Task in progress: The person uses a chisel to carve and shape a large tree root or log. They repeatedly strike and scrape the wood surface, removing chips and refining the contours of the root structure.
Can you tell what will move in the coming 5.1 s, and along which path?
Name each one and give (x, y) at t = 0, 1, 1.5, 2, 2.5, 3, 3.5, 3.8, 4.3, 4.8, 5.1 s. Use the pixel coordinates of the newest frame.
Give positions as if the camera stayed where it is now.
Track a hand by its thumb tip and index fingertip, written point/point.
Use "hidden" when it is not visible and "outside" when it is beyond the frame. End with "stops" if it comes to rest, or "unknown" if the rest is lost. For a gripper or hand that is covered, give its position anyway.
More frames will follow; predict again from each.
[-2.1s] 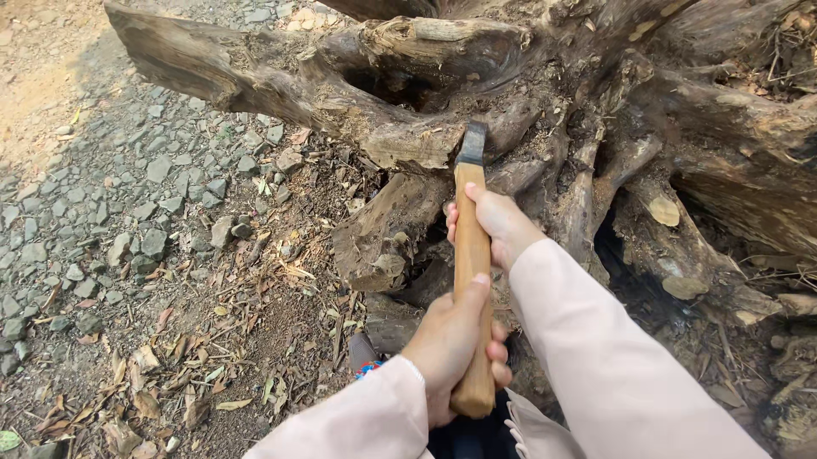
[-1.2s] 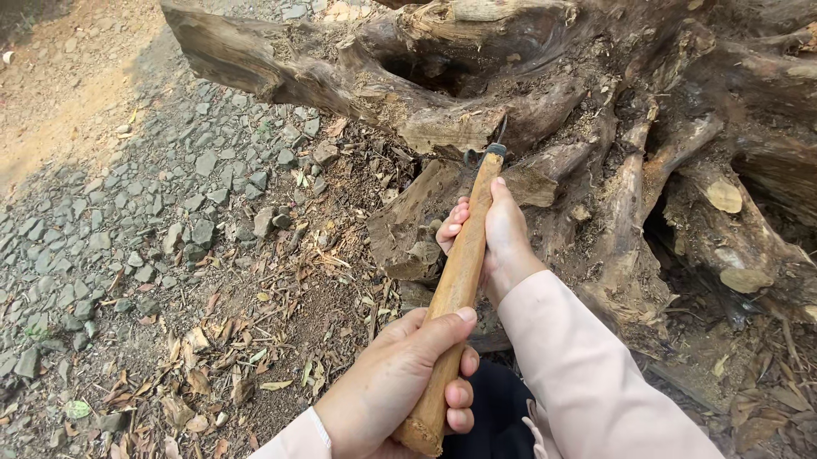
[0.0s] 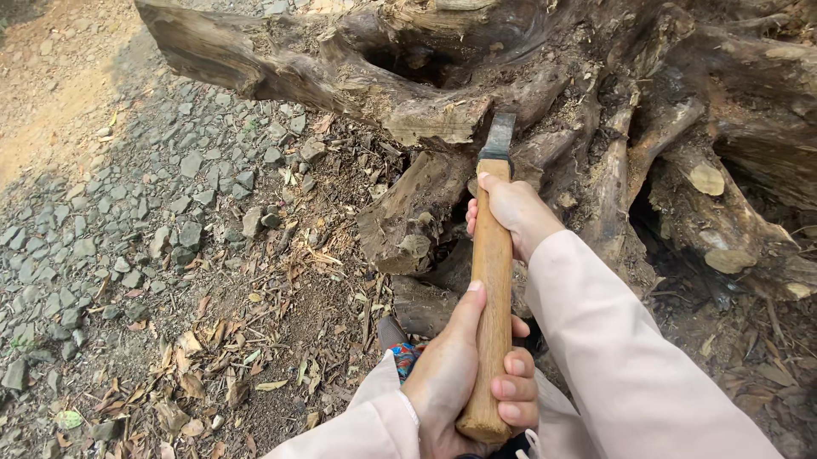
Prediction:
wooden-handled chisel: (493, 249) (491, 255) (495, 247) (490, 232) (496, 205) (496, 234) (488, 201) (486, 190) (467, 209) (458, 230) (458, 198)
left hand: (475, 286)/(517, 330) (510, 335)/(514, 355) (500, 283)/(526, 329) (483, 252)/(512, 299) (492, 232)/(512, 264) (472, 268)/(514, 308) (451, 184)/(507, 198) (461, 156)/(514, 171) (446, 192)/(495, 214) (413, 252)/(446, 276) (423, 210)/(455, 235)
right hand: (481, 175)/(477, 194) (494, 181)/(471, 210) (494, 162)/(472, 195) (489, 143)/(471, 178) (496, 127)/(480, 158) (484, 152)/(473, 166) (467, 121)/(467, 134) (465, 118)/(466, 129) (454, 130)/(454, 139) (465, 162)/(459, 173) (471, 124)/(460, 137)

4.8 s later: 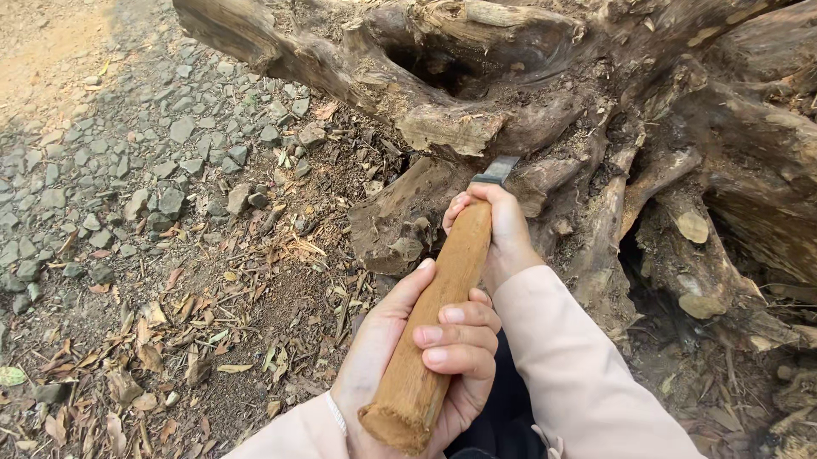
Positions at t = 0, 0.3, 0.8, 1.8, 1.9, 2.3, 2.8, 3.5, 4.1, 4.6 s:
wooden-handled chisel: (463, 252) (472, 224) (462, 208) (447, 190) (440, 190) (453, 219) (458, 234) (495, 219) (462, 166) (485, 179)
left hand: (423, 273)/(454, 304) (449, 240)/(482, 273) (426, 205)/(449, 245) (421, 161)/(443, 195) (411, 175)/(426, 212) (413, 232)/(444, 269) (430, 279)/(452, 316) (469, 232)/(500, 276) (447, 128)/(482, 167) (469, 153)/(509, 180)
right hand: (476, 183)/(469, 193) (489, 148)/(476, 158) (493, 137)/(465, 154) (483, 123)/(456, 138) (481, 125)/(455, 138) (477, 137)/(455, 149) (485, 156)/(462, 167) (510, 150)/(485, 162) (503, 119)/(475, 135) (501, 114)/(479, 129)

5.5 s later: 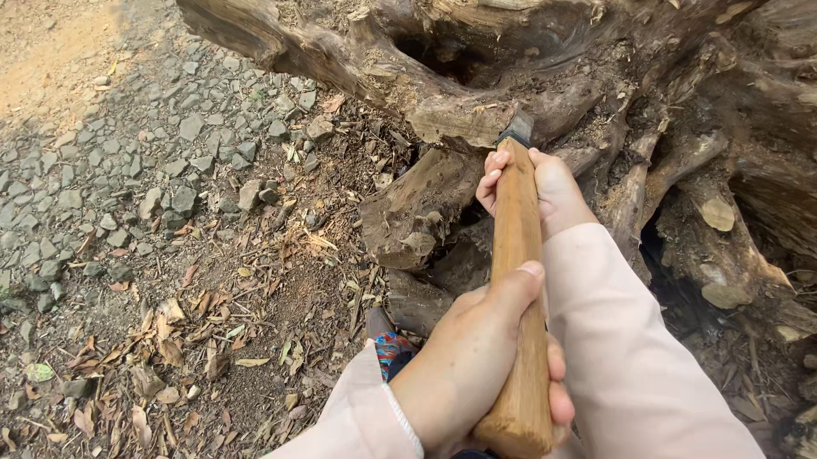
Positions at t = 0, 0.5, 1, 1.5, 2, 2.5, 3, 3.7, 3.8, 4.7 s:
wooden-handled chisel: (517, 236) (519, 231) (526, 203) (527, 210) (524, 194) (344, 38) (327, 10) (370, 45) (376, 45) (334, 66)
left hand: (529, 274)/(548, 315) (537, 276)/(537, 298) (532, 258)/(507, 268) (559, 253)/(530, 268) (528, 278)/(504, 258) (264, 45)/(280, 55) (240, 5)/(270, 14) (301, 43)/(316, 54) (304, 46)/(323, 55) (285, 60)/(283, 80)
right hand: (532, 149)/(500, 150) (534, 149)/(503, 154) (555, 137)/(529, 158) (540, 138)/(518, 161) (564, 124)/(535, 142) (432, 20)/(404, 29) outside/(396, 14) (447, 32)/(422, 43) (456, 29)/(428, 41) (386, 42)/(382, 57)

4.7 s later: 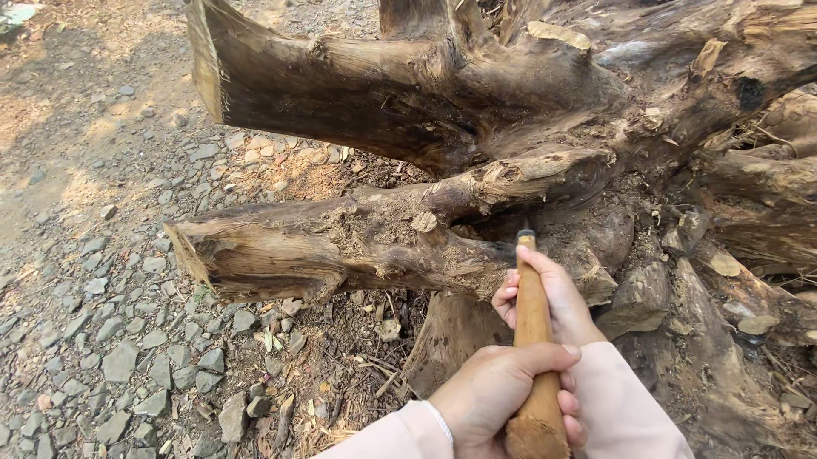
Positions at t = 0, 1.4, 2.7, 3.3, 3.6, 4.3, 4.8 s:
wooden-handled chisel: (531, 306) outside outside outside outside outside (159, 137)
left hand: (568, 351)/(565, 371) outside outside outside outside outside (69, 144)/(75, 167)
right hand: (525, 249)/(521, 262) (534, 448)/outside outside outside outside (23, 120)/(25, 130) (206, 142)/(197, 150)

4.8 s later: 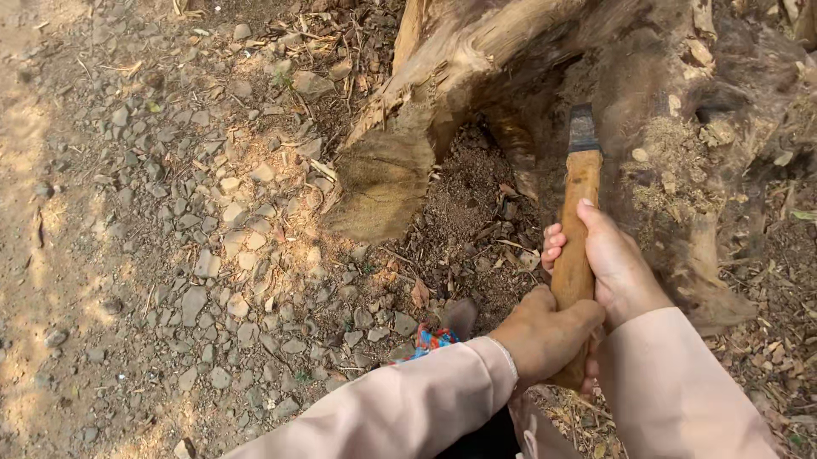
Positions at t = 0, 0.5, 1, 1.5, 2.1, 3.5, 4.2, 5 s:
wooden-handled chisel: (576, 236) (578, 180) (582, 171) (602, 145) (601, 105) outside outside outside
left hand: (606, 311)/(598, 329) (604, 241)/(592, 251) (620, 234)/(614, 247) (640, 188)/(638, 202) (591, 195)/(569, 198) (119, 61)/(147, 63) outside outside
right hand: (584, 202)/(561, 222) (581, 139)/(579, 150) (574, 133)/(565, 147) (595, 116)/(582, 137) (609, 76)/(589, 88) outside outside outside

